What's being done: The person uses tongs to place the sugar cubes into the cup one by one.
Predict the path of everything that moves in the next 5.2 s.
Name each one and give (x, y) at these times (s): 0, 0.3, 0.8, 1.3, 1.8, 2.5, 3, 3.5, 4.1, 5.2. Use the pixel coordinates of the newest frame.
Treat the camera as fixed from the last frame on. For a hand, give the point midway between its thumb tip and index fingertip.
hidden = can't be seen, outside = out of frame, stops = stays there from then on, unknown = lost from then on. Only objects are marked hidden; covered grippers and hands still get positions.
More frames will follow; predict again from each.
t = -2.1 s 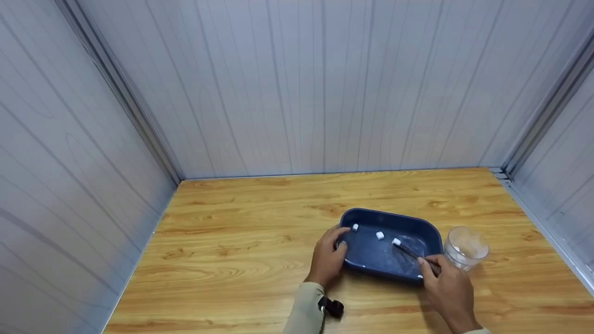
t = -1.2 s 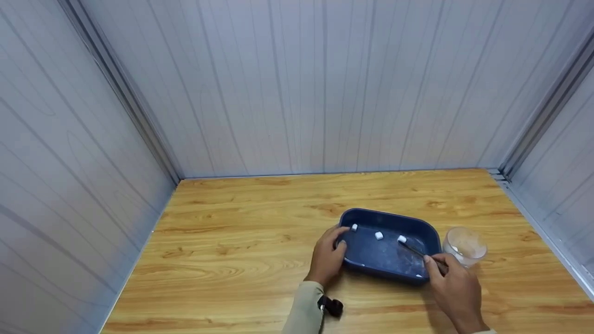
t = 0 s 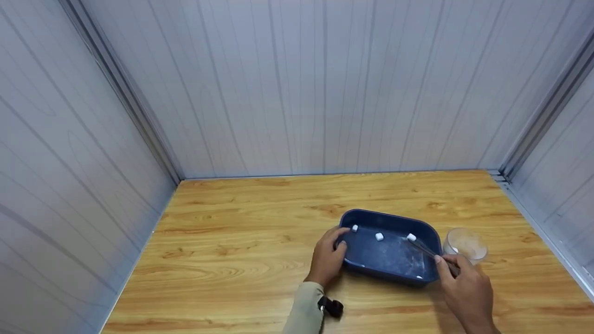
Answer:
metal tongs: (433, 254) (439, 255) (444, 253) (451, 252) (458, 252) (477, 257) (479, 260) (477, 260) (478, 258) (446, 254)
white sugar cube: (411, 238) (416, 236) (421, 233) (428, 233) (434, 231) (453, 233) (455, 240) hidden hidden hidden
right hand: (438, 257) (443, 256) (448, 254) (456, 255) (462, 254) (483, 260) (485, 263) (482, 262) (485, 260) (451, 258)

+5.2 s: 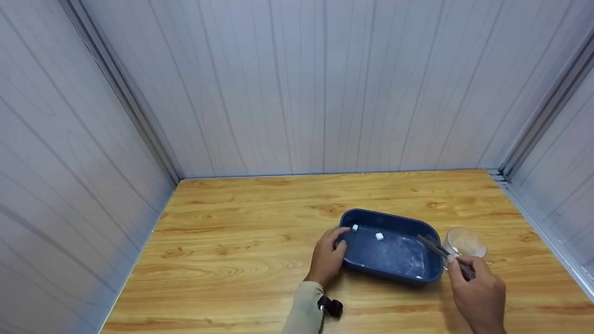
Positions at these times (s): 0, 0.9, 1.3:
metal tongs: (446, 254) (423, 254) (415, 250)
right hand: (451, 258) (426, 256) (418, 251)

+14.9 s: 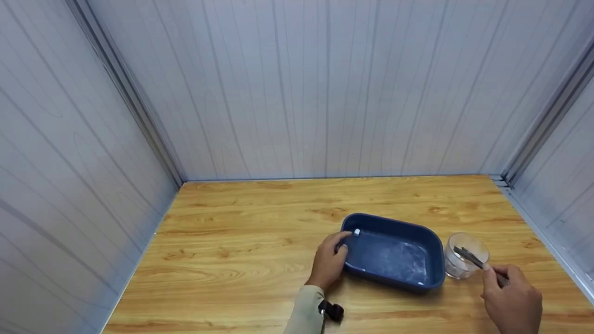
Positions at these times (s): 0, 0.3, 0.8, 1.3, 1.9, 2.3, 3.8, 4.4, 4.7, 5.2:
metal tongs: (481, 264) (481, 265) (483, 263) (480, 260) (468, 260) (470, 259) (427, 260) (422, 261) (419, 260) (413, 259)
right hand: (486, 266) (487, 268) (490, 265) (486, 262) (475, 261) (476, 261) (432, 263) (425, 264) (423, 262) (415, 259)

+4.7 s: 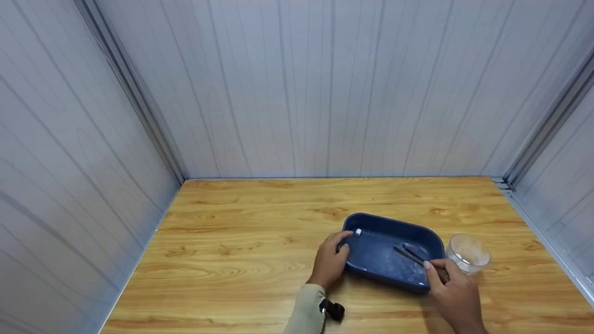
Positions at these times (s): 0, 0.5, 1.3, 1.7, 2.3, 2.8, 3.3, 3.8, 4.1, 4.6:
metal tongs: (420, 261) (414, 259) (404, 256) (402, 253) (395, 251) (390, 250) (385, 250) (382, 249) (380, 248) (374, 245)
right hand: (424, 263) (417, 260) (405, 256) (403, 253) (396, 251) (391, 250) (385, 249) (382, 248) (380, 248) (375, 247)

